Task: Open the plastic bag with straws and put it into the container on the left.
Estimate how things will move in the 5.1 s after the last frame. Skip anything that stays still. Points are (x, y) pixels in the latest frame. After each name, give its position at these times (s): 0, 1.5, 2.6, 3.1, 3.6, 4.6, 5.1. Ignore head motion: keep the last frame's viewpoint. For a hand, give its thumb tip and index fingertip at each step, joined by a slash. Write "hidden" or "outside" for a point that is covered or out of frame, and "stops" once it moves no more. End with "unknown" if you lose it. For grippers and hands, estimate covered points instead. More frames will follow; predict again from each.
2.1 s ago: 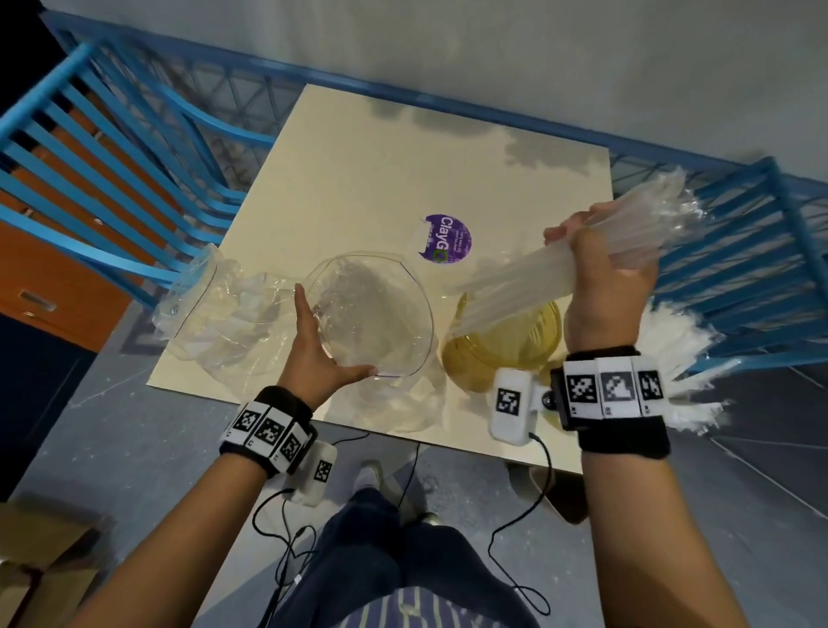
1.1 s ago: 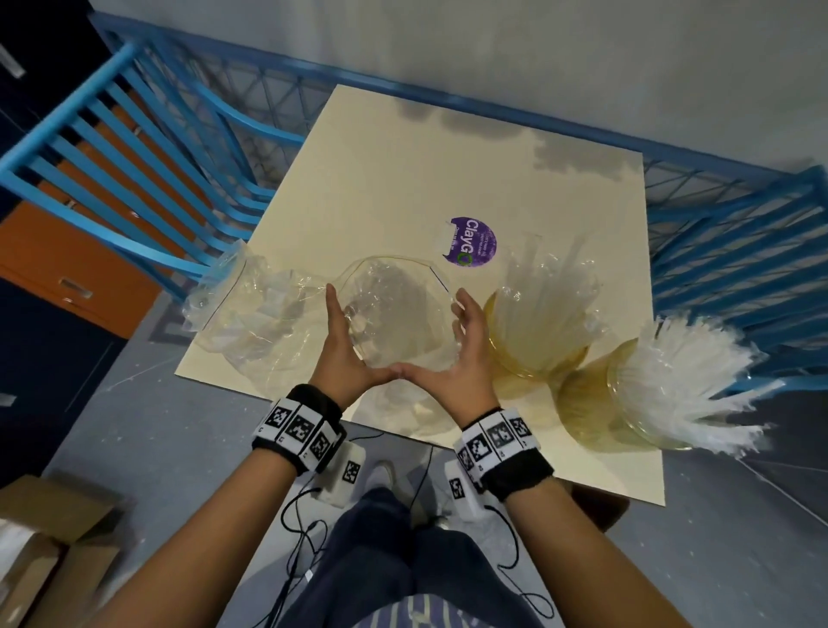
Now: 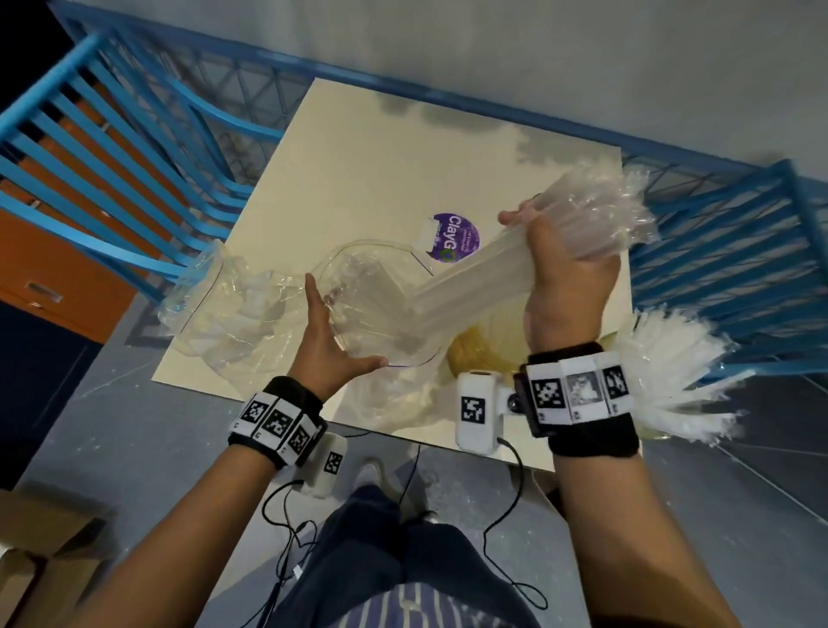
clear plastic zip bag: (382, 330) (381, 326) (383, 329) (384, 328) (385, 326) (380, 323) (349, 301)
amber container for clear straws: (492, 347) (492, 347) (492, 347) (492, 347) (492, 347) (492, 347) (522, 335)
bundle of clear wrapped straws: (530, 256) (536, 302) hidden hidden hidden hidden hidden
bundle of clear wrapped straws: hidden hidden (584, 280) (580, 275) (540, 291) hidden hidden
bundle of clear wrapped straws: hidden hidden (389, 310) (389, 310) (389, 310) (462, 259) (664, 351)
left hand: (387, 362)/(306, 276) (390, 371)/(326, 280) (381, 360)/(317, 272) (387, 358)/(322, 270) (386, 357)/(321, 271) (375, 320)/(310, 244) (520, 385)/(467, 285)
right hand: (507, 215)/(523, 207) (372, 351)/(387, 267) (584, 230)/(593, 220) (563, 237)/(573, 222) (495, 288)/(578, 203) (435, 240)/(448, 225) (615, 333)/(631, 325)

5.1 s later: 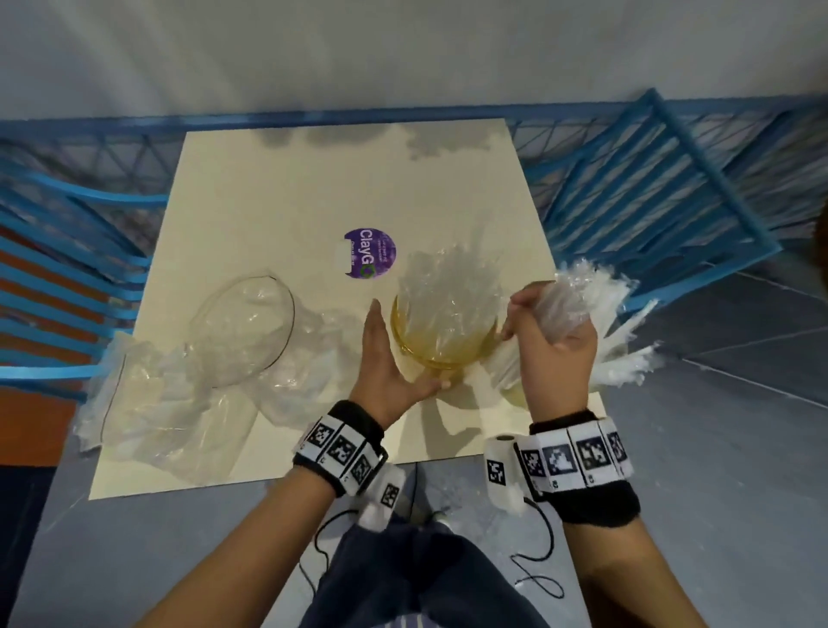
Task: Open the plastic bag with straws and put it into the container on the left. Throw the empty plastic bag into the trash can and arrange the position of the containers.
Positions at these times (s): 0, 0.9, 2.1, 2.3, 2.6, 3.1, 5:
clear plastic zip bag: (272, 347) (272, 347) (272, 347) (284, 334) (208, 361) (243, 379) hidden
crumpled empty plastic bag: (162, 408) (162, 408) (162, 408) (175, 395) (177, 392) (233, 397) hidden
bundle of clear wrapped straws: (554, 317) (480, 304) hidden hidden hidden hidden hidden
left hand: (451, 384)/(375, 302) (470, 372)/(417, 316) (117, 399)/(55, 387) (141, 398)/(88, 388) (141, 403)/(130, 393) (216, 406)/(237, 400) unknown
right hand: (510, 311)/(515, 303) (457, 308)/(475, 288) (271, 333)/(351, 326) (302, 335)/(346, 314) (210, 389)/(189, 398) (228, 402)/(242, 350) unknown

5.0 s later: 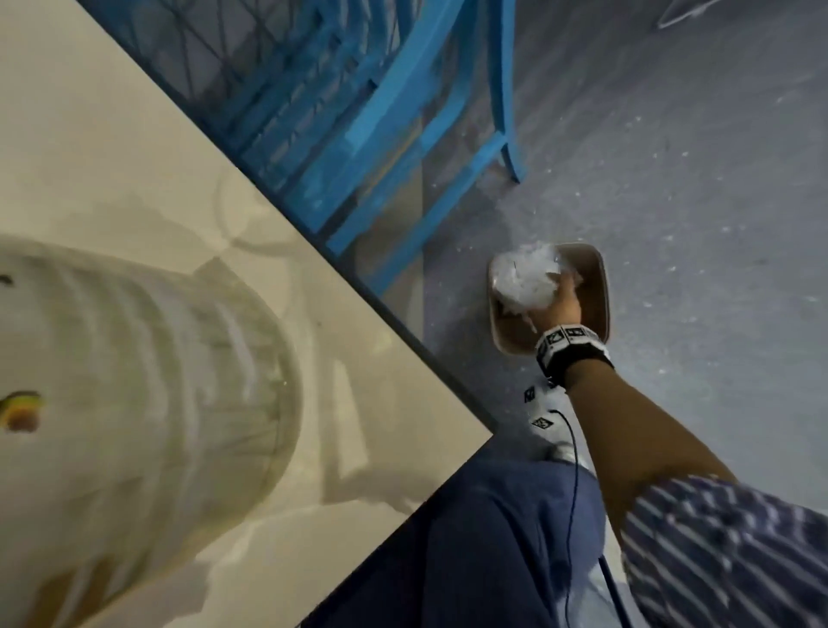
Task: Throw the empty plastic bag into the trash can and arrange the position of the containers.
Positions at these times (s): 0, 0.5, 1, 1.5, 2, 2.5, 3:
yellowish container of white straws: (142, 414) (142, 414) (142, 414) (60, 402) outside outside outside

